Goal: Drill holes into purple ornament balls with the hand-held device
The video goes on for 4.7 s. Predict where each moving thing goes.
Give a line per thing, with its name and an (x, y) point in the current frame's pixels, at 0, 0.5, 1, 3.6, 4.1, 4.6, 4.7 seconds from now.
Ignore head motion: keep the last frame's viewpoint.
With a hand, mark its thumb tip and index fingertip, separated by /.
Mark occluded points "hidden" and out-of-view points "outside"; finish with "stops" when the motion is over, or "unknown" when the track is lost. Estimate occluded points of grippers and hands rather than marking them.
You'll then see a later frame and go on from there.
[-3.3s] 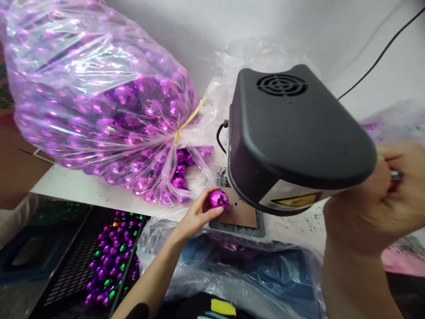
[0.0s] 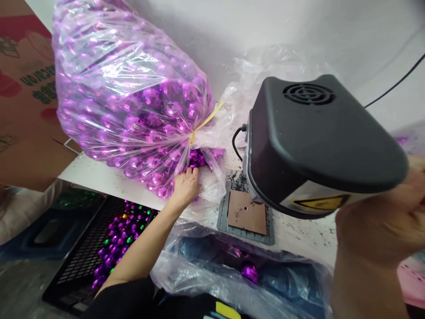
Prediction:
purple ornament ball: hidden (216, 180) (222, 194) (248, 208) (248, 209) (236, 254) (236, 254)
drill press lever with red knob: hidden outside outside (336, 253) hidden hidden hidden
left hand: (198, 184)/(197, 173) (216, 185)/(217, 170) (216, 185)/(224, 187) (258, 216)/(255, 200) (256, 216)/(254, 199) (223, 205)/(221, 191) (213, 187)/(212, 180)
right hand: (396, 165)/(358, 170) (395, 162)/(357, 170) (411, 161)/(360, 168) (307, 235)/(313, 242) unknown

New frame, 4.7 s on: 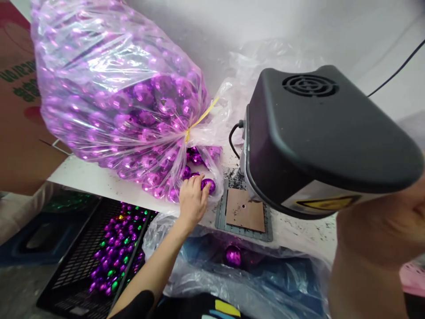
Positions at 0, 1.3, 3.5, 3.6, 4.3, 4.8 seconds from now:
purple ornament ball: (208, 186) (243, 204) (246, 207) (246, 212) hidden hidden
purple ornament ball: (194, 177) (194, 177) (194, 177) (194, 177) (205, 176) (237, 202)
drill press lever with red knob: hidden outside (386, 210) hidden hidden hidden
left hand: (210, 185)/(209, 178) (249, 209)/(246, 196) (253, 213)/(252, 200) (250, 221)/(251, 205) (214, 184)/(208, 169) (242, 209)/(240, 193)
right hand: (405, 158)/(361, 164) (420, 148)/(361, 160) (378, 202)/(349, 190) (423, 148)/(356, 159) (410, 130)/(356, 152) outside/(353, 150)

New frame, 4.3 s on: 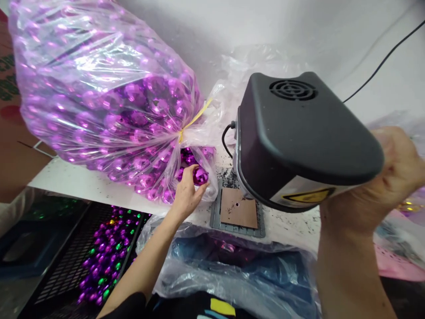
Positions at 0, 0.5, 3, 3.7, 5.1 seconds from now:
purple ornament ball: (200, 176) (231, 201) (243, 203) (227, 265) hidden
left hand: (209, 184)/(203, 170) (237, 207)/(234, 193) (246, 209)/(243, 197) (192, 177)/(196, 174) (236, 206)/(230, 192)
right hand: (376, 132)/(335, 152) (388, 119)/(332, 149) (344, 201)/(327, 193) (374, 135)/(337, 152) (375, 124)/(329, 150)

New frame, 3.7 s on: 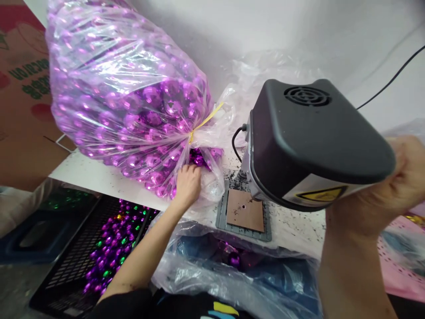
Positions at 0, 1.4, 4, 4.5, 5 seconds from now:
purple ornament ball: hidden (236, 201) (247, 205) (248, 258) hidden
left hand: (199, 177)/(203, 174) (242, 207)/(236, 193) (256, 211)/(252, 198) (239, 226)/(237, 204) (200, 194)/(206, 188)
right hand: (387, 140)/(348, 157) (388, 130)/(340, 154) (359, 211)/(336, 199) (403, 155)/(351, 164) (400, 156)/(348, 164)

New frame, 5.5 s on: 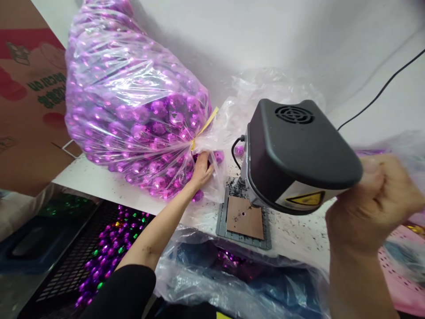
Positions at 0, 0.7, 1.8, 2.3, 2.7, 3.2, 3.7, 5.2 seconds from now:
purple ornament ball: hidden hidden hidden hidden hidden hidden (202, 188) (236, 213)
left hand: (213, 163)/(215, 152) (205, 164)/(204, 154) (196, 152)/(192, 141) (188, 143)/(186, 135) unknown
right hand: (362, 158)/(334, 170) (364, 162)/(333, 171) (367, 163)/(334, 175) (367, 160)/(334, 170) (366, 159)/(335, 169) (368, 158)/(334, 169) (374, 160)/(334, 165) (369, 139)/(338, 162)

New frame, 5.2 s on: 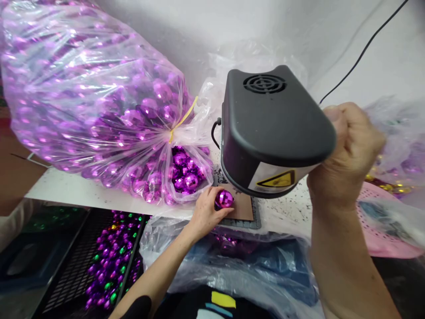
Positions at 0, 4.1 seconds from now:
left hand: (229, 206)/(224, 190) (208, 188)/(197, 167)
right hand: (341, 104)/(313, 135) (340, 165)/(307, 158)

